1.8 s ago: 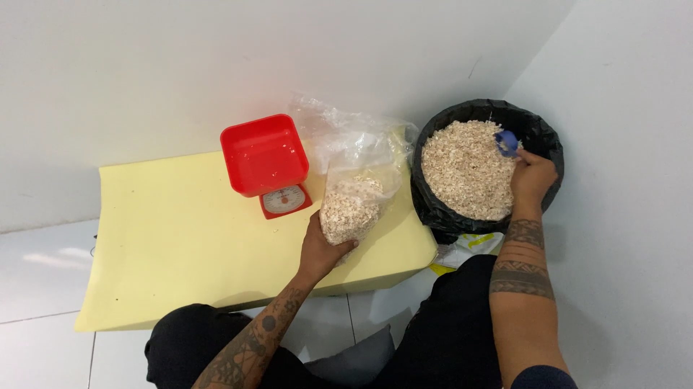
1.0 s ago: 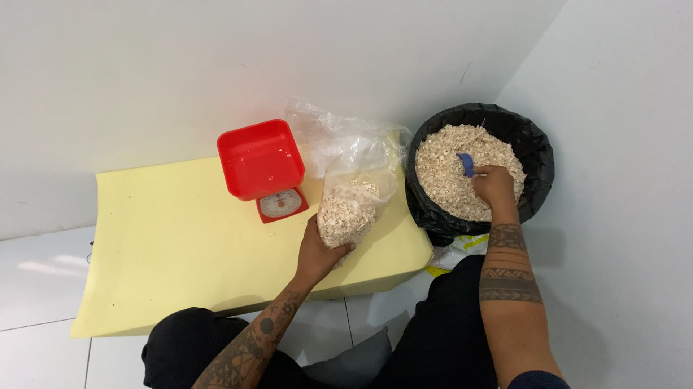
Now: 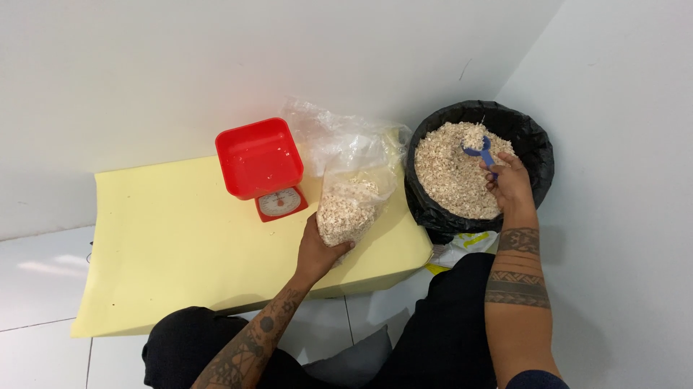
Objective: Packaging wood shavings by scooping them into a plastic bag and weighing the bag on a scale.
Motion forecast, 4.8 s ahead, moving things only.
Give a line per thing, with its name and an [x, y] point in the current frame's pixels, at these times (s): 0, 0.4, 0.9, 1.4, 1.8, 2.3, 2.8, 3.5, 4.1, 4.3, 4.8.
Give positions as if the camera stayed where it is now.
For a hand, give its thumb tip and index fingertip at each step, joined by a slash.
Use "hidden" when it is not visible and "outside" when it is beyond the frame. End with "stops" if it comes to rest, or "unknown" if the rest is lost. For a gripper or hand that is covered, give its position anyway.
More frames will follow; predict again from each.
blue plastic scoop: [484, 152] [482, 149] [482, 147] [438, 142] [365, 172] [364, 183] [345, 197] [357, 192] [356, 193] [356, 195] [356, 185]
right hand: [494, 165]/[501, 154] [494, 165]/[498, 153] [493, 164]/[494, 151] [459, 163]/[454, 147] [401, 177]/[387, 172] [396, 181]/[391, 177] [373, 193]/[365, 195] [377, 188]/[376, 186] [378, 188]/[377, 186] [374, 191]/[372, 190] [385, 183]/[382, 181]

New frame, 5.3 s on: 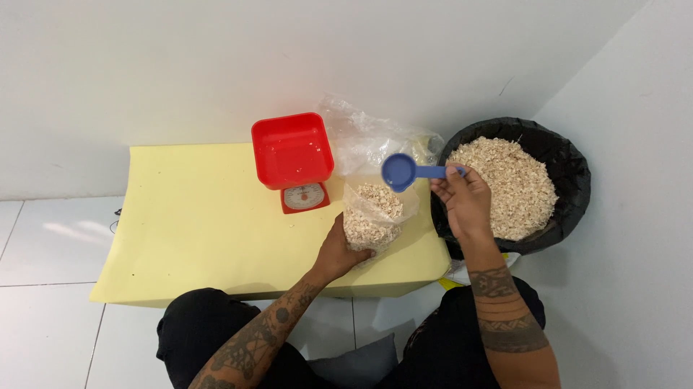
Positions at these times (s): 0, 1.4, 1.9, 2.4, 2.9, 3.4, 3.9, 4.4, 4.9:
blue plastic scoop: [410, 172] [502, 176] [490, 178] [492, 183] [509, 175] [504, 178] [509, 175] [513, 171] [472, 156]
right hand: [452, 169]/[449, 167] [533, 178]/[528, 175] [499, 184]/[495, 175] [503, 189]/[498, 186] [527, 188]/[518, 184] [521, 191]/[519, 178] [524, 191]/[522, 175] [526, 188]/[525, 173] [493, 180]/[488, 164]

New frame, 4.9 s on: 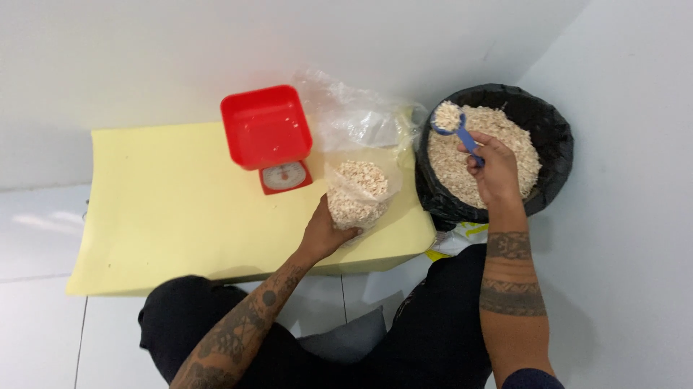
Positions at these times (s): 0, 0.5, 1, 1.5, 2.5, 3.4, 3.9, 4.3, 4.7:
blue plastic scoop: [456, 126] [383, 155] [371, 163] [368, 164] [367, 161] [472, 121] [510, 155] [472, 150] [483, 156]
right hand: [478, 151]/[472, 134] [415, 169]/[399, 154] [408, 172]/[388, 164] [403, 174]/[392, 163] [402, 169]/[397, 163] [503, 128]/[516, 114] [504, 160]/[505, 153] [473, 150]/[472, 144] [508, 150]/[505, 151]

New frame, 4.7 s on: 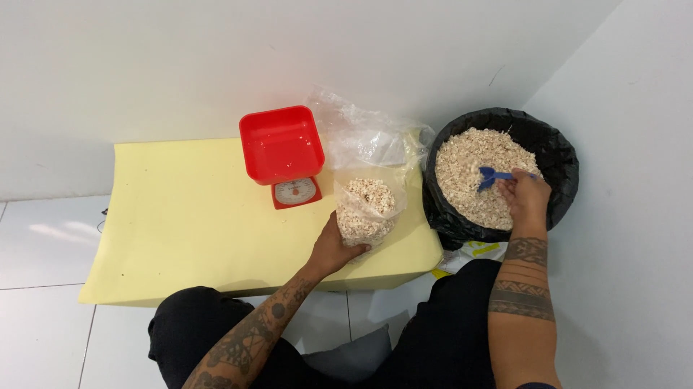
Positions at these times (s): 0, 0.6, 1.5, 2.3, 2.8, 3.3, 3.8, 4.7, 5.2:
blue plastic scoop: [493, 176] [505, 160] [497, 157] [499, 155] [497, 153] [465, 143] [385, 178] [379, 182] [378, 179]
left hand: [374, 248]/[347, 208] [373, 248]/[347, 208] [374, 248]/[348, 209] [372, 246]/[348, 207] [375, 246]/[348, 207] [375, 245]/[350, 205] [373, 246]/[348, 205] [355, 216]/[361, 189] [354, 215]/[359, 210]
right hand: [519, 171]/[515, 172] [527, 173]/[526, 170] [509, 172]/[507, 164] [508, 173]/[514, 162] [507, 169]/[513, 160] [478, 166]/[479, 152] [413, 189]/[402, 183] [394, 189]/[398, 176] [400, 180]/[395, 179]

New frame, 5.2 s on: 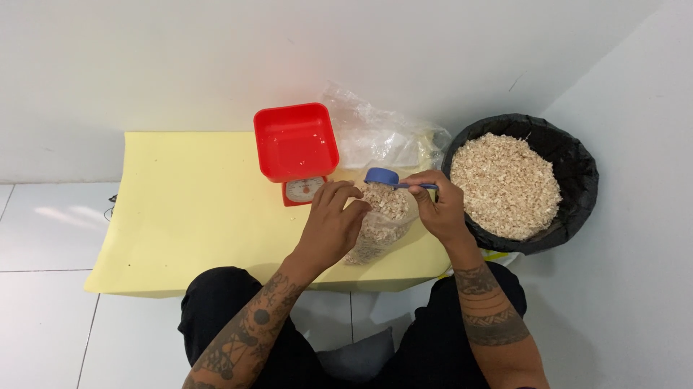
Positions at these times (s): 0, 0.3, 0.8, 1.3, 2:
blue plastic scoop: [389, 179] [385, 191] [387, 191] [387, 188] [382, 196]
right hand: [411, 181]/[406, 179] [394, 188]/[392, 190] [397, 192]/[398, 190] [394, 191]/[395, 189] [391, 198]/[394, 194]

